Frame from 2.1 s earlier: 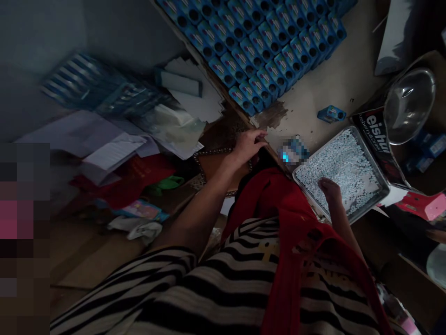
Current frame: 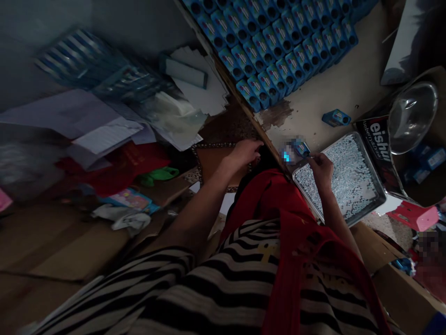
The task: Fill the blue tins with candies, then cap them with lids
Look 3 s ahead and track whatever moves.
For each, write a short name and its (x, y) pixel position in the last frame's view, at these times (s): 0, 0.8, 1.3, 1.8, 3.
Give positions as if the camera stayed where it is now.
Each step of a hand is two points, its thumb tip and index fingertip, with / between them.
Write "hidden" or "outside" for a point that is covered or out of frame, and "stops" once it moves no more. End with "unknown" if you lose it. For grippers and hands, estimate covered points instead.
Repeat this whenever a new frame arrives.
right hand: (308, 156)/(308, 155) (315, 158)/(314, 158) (316, 179)/(316, 177) (326, 172)/(330, 176) (313, 149)/(314, 149)

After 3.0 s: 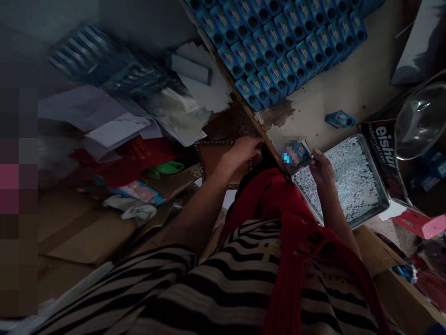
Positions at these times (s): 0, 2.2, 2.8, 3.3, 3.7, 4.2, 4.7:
blue candy tin: (300, 150) (317, 136) (357, 44) (362, 37) stops
blue candy tin: (340, 119) (340, 119) (340, 119) (333, 129) (330, 143) (296, 156) (299, 154)
right hand: (313, 152)/(314, 152) (340, 144)/(351, 125) (330, 174)/(333, 170) (331, 166)/(340, 165) (345, 190)/(342, 190) (336, 190)/(338, 191) (341, 190)/(342, 193)

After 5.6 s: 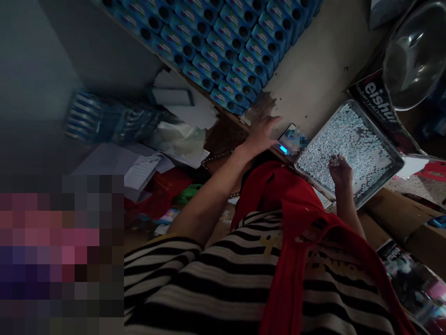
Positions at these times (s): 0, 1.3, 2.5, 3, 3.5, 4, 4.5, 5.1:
blue candy tin: (294, 139) (329, 154) (293, 140) (293, 140) (293, 140) (305, 140) (311, 149) (310, 150)
left hand: (278, 141)/(284, 122) (321, 154)/(330, 150) (247, 150)/(243, 137) (251, 156)/(249, 142) (256, 154)/(254, 140) (300, 141)/(307, 137) (305, 147)/(314, 145) (304, 149)/(314, 147)
right hand: (336, 157)/(340, 157) (350, 164)/(353, 163) (314, 147)/(317, 148) (306, 147)/(309, 144) (307, 146)/(309, 142) (334, 148)/(332, 147) (322, 145)/(318, 145) (321, 147)/(319, 145)

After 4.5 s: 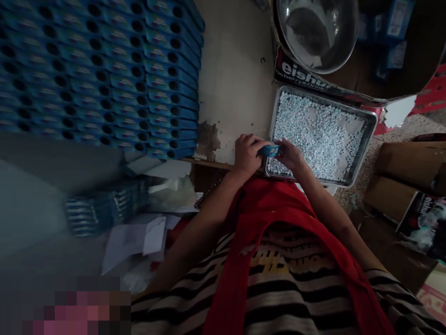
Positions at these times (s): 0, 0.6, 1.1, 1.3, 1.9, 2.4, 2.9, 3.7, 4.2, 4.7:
blue candy tin: (269, 150) (270, 150) (247, 153) (250, 148) (250, 148) (250, 148) (250, 148) (250, 148) (258, 149) outside
left hand: (261, 151)/(269, 144) (262, 153)/(270, 146) (249, 157)/(245, 147) (241, 160)/(232, 142) (214, 180)/(205, 172) (220, 180)/(215, 172) (221, 181)/(217, 172) (224, 173)/(218, 163) (256, 157)/(264, 148) outside
right hand: (281, 138)/(276, 141) (282, 140)/(278, 140) (286, 146)/(289, 148) (285, 151)/(289, 154) (261, 152)/(265, 151) (258, 159)/(262, 154) (252, 155)/(254, 150) (289, 151)/(291, 148) (306, 153)/(310, 150) (298, 144)/(301, 141)

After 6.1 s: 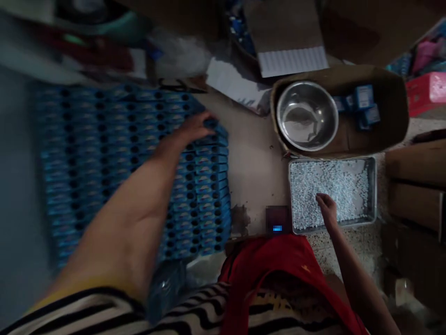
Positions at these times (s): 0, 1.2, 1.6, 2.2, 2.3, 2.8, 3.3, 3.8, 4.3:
pair of blue candy tins: (363, 98) hidden (337, 168) (326, 180) (319, 184) (326, 204) (313, 236) (312, 207) (315, 198)
left hand: (220, 128)/(215, 118) (247, 204)/(252, 202) (336, 171)/(329, 153) (328, 186)/(315, 174) (329, 196)/(311, 178) (329, 217)/(315, 196) (315, 250)/(309, 223) (303, 214)/(307, 205) (310, 208)/(311, 196)

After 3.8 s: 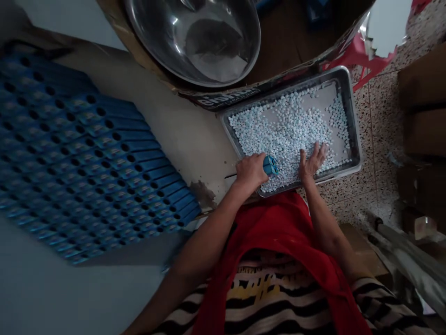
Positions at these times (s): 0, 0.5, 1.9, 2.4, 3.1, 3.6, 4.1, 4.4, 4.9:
pair of blue candy tins: (270, 166) (275, 154) (269, 146) (262, 142) (278, 153) (277, 148) (259, 148) (264, 152) (270, 154)
left hand: (264, 176)/(266, 164) (273, 167)/(272, 152) (274, 155)/(262, 138) (261, 156)/(256, 142) (285, 160)/(277, 141) (281, 155)/(271, 137) (267, 158)/(250, 140) (274, 163)/(259, 145) (274, 163)/(263, 146)
right hand: (303, 149)/(314, 141) (288, 136)/(281, 141) (296, 134)/(286, 138) (279, 119)/(279, 112) (311, 130)/(293, 132) (290, 167)/(292, 159) (285, 134)/(288, 131) (297, 123)/(289, 132) (293, 126)/(276, 137)

